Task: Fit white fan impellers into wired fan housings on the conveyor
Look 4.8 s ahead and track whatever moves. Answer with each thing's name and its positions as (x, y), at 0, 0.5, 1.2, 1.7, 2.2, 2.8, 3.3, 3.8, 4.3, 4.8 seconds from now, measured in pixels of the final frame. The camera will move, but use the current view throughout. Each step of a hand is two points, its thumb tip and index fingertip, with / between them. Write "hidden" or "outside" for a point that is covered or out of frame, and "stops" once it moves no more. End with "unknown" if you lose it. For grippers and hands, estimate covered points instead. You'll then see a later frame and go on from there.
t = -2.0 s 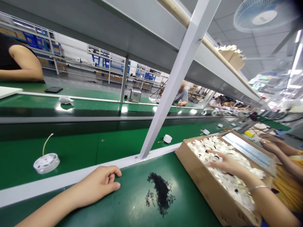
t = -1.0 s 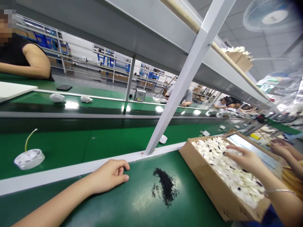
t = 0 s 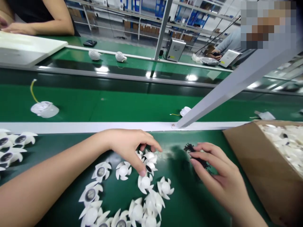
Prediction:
white wired fan housing: (185, 112) (185, 112) (185, 112) (185, 112) (185, 112) (169, 116) (167, 137) (149, 138) (146, 137) (82, 109)
white fan impeller: hidden (152, 144) (150, 139) (147, 139) (149, 140) (151, 138) (151, 139) (148, 141) hidden hidden
left hand: (144, 175)/(162, 154) (158, 145)/(160, 142) (150, 148)/(157, 136) (148, 148)/(149, 139) (148, 148)/(156, 136) (151, 147)/(158, 134) (152, 149)/(159, 136) (152, 130)/(156, 127) (156, 136)/(155, 130) (154, 169)/(155, 170)
right hand: (194, 162)/(190, 157) (194, 162)/(191, 160) (165, 144)/(164, 147) (150, 140)/(153, 143) (161, 128)/(154, 123) (170, 125)/(169, 111) (169, 144)/(177, 130) (154, 148)/(154, 141) (154, 145)/(152, 138) (187, 134)/(185, 130)

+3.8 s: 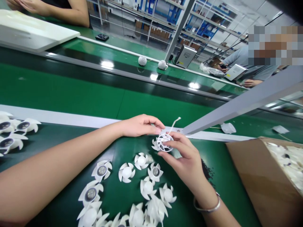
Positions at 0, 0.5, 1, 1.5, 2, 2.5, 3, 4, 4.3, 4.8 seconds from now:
white wired fan housing: (165, 143) (159, 141) (99, 104) stops
white wired fan housing: (228, 128) (228, 128) (228, 128) (228, 128) (228, 128) (228, 128) (228, 128) (158, 151) (159, 148) (198, 107)
white fan impeller: (155, 172) (155, 172) (156, 174) (160, 156) (162, 150) (162, 151) (162, 150) hidden hidden hidden
left hand: (161, 133)/(164, 131) (163, 140)/(162, 134) (162, 175)/(161, 175) (161, 157)/(165, 157) (156, 155)/(165, 149) (154, 154)/(167, 142) (156, 155)/(166, 142) (165, 141)/(162, 132) (164, 144)/(162, 134) (167, 127)/(161, 125)
right hand: (161, 152)/(163, 145) (160, 149)/(159, 142) (196, 142)/(194, 138) (197, 176)/(193, 173) (189, 159)/(188, 161) (166, 150)/(163, 152) (171, 154)/(165, 149) (168, 160)/(163, 152) (166, 156)/(162, 149) (252, 154)/(280, 137)

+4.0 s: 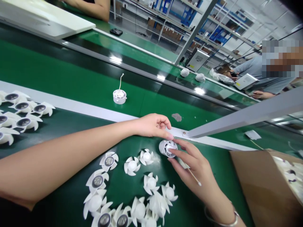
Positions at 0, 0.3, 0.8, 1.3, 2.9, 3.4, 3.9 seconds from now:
white wired fan housing: (168, 148) (169, 146) (216, 110) stops
left hand: (174, 140)/(170, 131) (171, 143)/(169, 133) (177, 127)/(169, 125) (177, 128)/(168, 128) (172, 134)/(165, 131) (174, 135)/(166, 132) (173, 136)/(167, 132)
right hand: (174, 159)/(170, 151) (172, 155)/(168, 148) (263, 164)/(296, 150) outside unknown

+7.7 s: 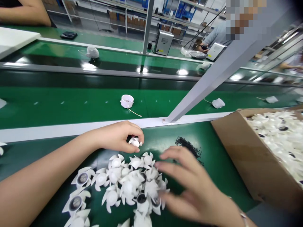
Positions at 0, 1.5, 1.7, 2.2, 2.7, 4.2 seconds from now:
white wired fan housing: (127, 101) (127, 101) (127, 101) (127, 101) (157, 111) (142, 108)
white fan impeller: (135, 143) (141, 139) (141, 138) (144, 139) (142, 139) hidden
left hand: (138, 150)/(142, 146) (138, 145)/(144, 130) (138, 145)/(143, 130) (140, 145)/(143, 134) (141, 131)/(144, 126) (144, 156)/(155, 161)
right hand: (164, 191)/(158, 167) (146, 138)/(147, 141) (148, 144)/(146, 144) (81, 102)/(65, 97) (143, 117)/(148, 108) (185, 162)/(183, 161)

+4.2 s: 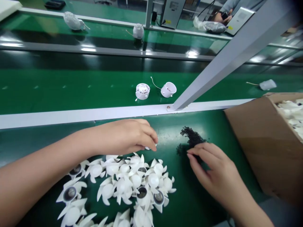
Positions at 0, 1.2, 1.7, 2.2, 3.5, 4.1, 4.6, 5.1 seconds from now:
white wired fan housing: (169, 90) (169, 90) (169, 90) (169, 90) (176, 120) (159, 128) (134, 90) (134, 90)
white fan impeller: (151, 146) (147, 134) (148, 134) (146, 135) (145, 134) hidden hidden hidden
white fan impeller: hidden (115, 153) (115, 153) (115, 153) (115, 153) (115, 153) (118, 153) (132, 140)
left hand: (145, 148)/(157, 153) (145, 140)/(156, 138) (144, 142)/(154, 126) (143, 141)/(149, 124) (145, 127)/(149, 115) (149, 126)/(149, 118) (113, 154)/(123, 142) (128, 145)/(135, 142)
right hand: (191, 155)/(189, 154) (189, 158)/(187, 155) (171, 142)/(169, 145) (152, 135)/(152, 137) (159, 131)/(160, 122) (154, 138)/(150, 132) (174, 128)/(169, 116) (183, 145)/(181, 152)

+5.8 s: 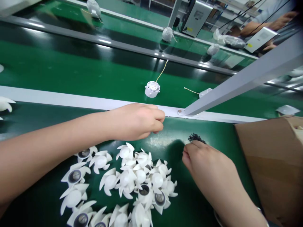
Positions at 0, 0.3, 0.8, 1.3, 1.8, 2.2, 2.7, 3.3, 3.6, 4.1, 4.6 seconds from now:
white wired fan housing: (205, 93) (205, 93) (205, 93) (205, 93) (205, 93) (175, 93) (150, 125) (159, 104) (180, 77) stops
left hand: (151, 129)/(153, 135) (149, 138)/(158, 128) (147, 138)/(158, 121) (147, 140)/(157, 120) (147, 140)/(157, 119) (148, 138)/(158, 118) (153, 122)/(157, 111) (155, 102)/(152, 99) (156, 103)/(153, 102) (155, 107)/(153, 104) (155, 106)/(154, 104)
right hand: (193, 153)/(190, 160) (183, 150)/(182, 155) (156, 129)/(156, 132) (152, 128)/(153, 133) (164, 104)/(162, 101) (168, 98)/(166, 88) (154, 132)/(149, 129) (164, 117)/(163, 106) (196, 156)/(192, 142) (190, 182)/(186, 167) (204, 192)/(179, 174)

